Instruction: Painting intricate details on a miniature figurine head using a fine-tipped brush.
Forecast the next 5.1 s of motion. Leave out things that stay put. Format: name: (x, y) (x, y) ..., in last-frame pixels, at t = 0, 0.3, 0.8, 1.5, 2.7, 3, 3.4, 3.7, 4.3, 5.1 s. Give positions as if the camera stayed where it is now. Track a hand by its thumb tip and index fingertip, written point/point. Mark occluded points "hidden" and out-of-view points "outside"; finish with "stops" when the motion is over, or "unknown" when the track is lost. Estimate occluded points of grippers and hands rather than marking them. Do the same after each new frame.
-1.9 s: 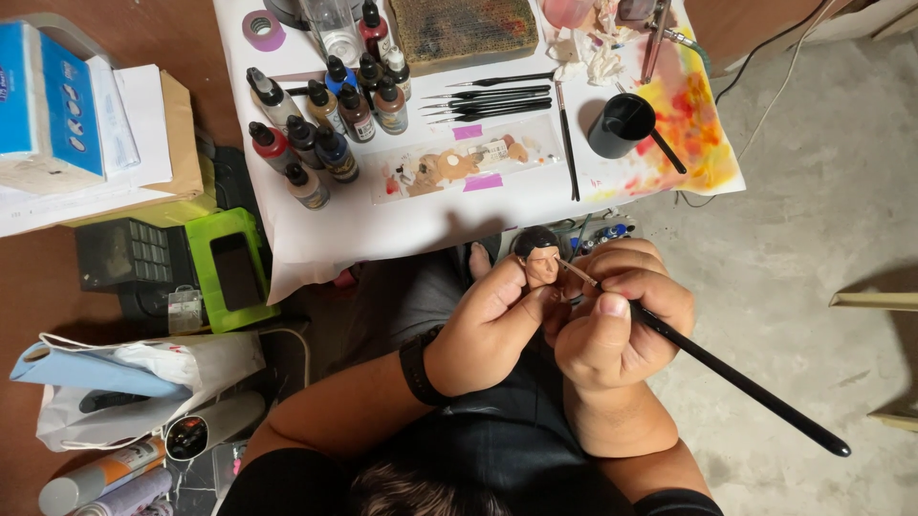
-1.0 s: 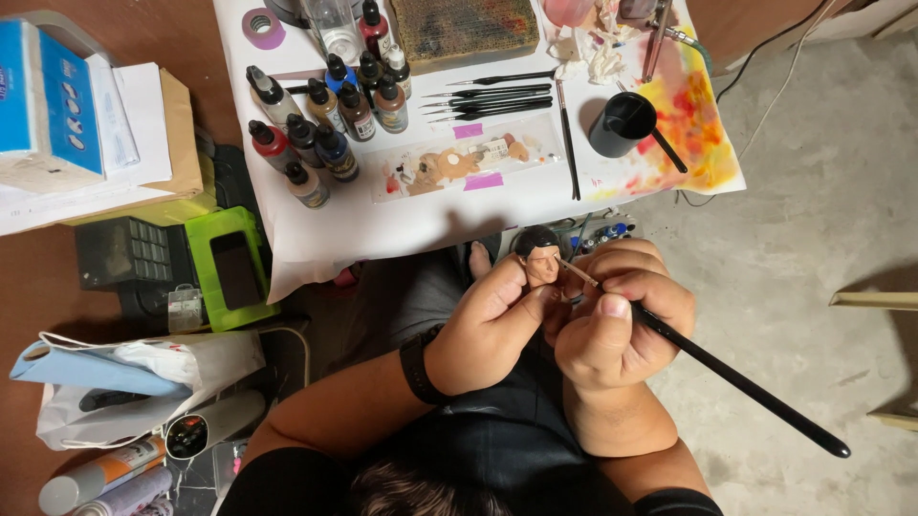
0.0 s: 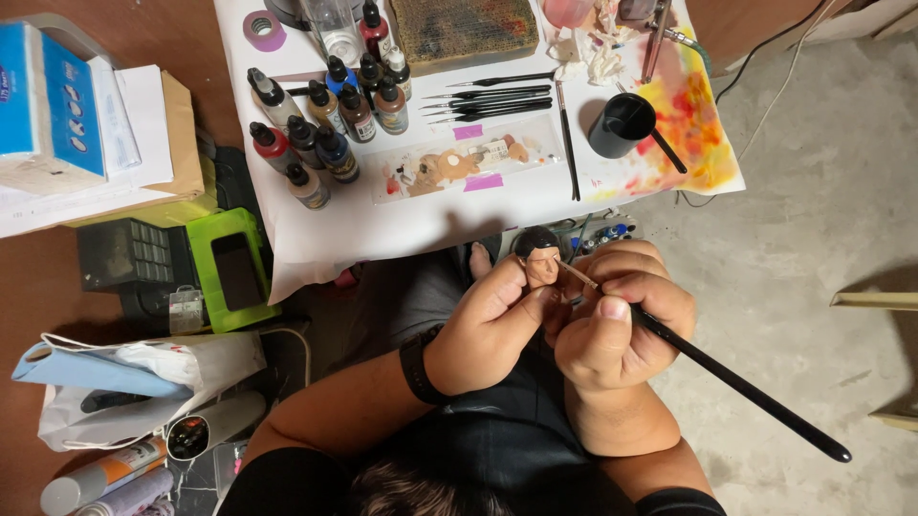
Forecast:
miniature figurine head with black hair: (538, 257) (529, 250) (444, 225) (396, 227) (430, 222) (470, 249) (490, 257) (491, 257) (489, 257) (509, 266)
long black fine-tipped paintbrush: (704, 360) (718, 340) (651, 267) (570, 199) (569, 279) (616, 372) (617, 389) (615, 389) (650, 373) (615, 390)
left hand: (559, 291)/(558, 293) (547, 286)/(562, 284) (460, 249)/(479, 235) (407, 247)/(430, 229) (449, 246)/(451, 260) (486, 272)/(486, 288) (495, 280)/(506, 278) (496, 279)/(501, 288) (505, 284)/(500, 298) (530, 300)/(519, 304)
right hand: (613, 296)/(608, 298) (651, 296)/(638, 295) (596, 230)/(606, 225) (522, 185)/(526, 180) (512, 276)/(518, 263) (545, 333)/(553, 327) (534, 332)/(545, 327) (531, 331)/(543, 325) (577, 327)/(588, 321) (558, 337)/(570, 336)

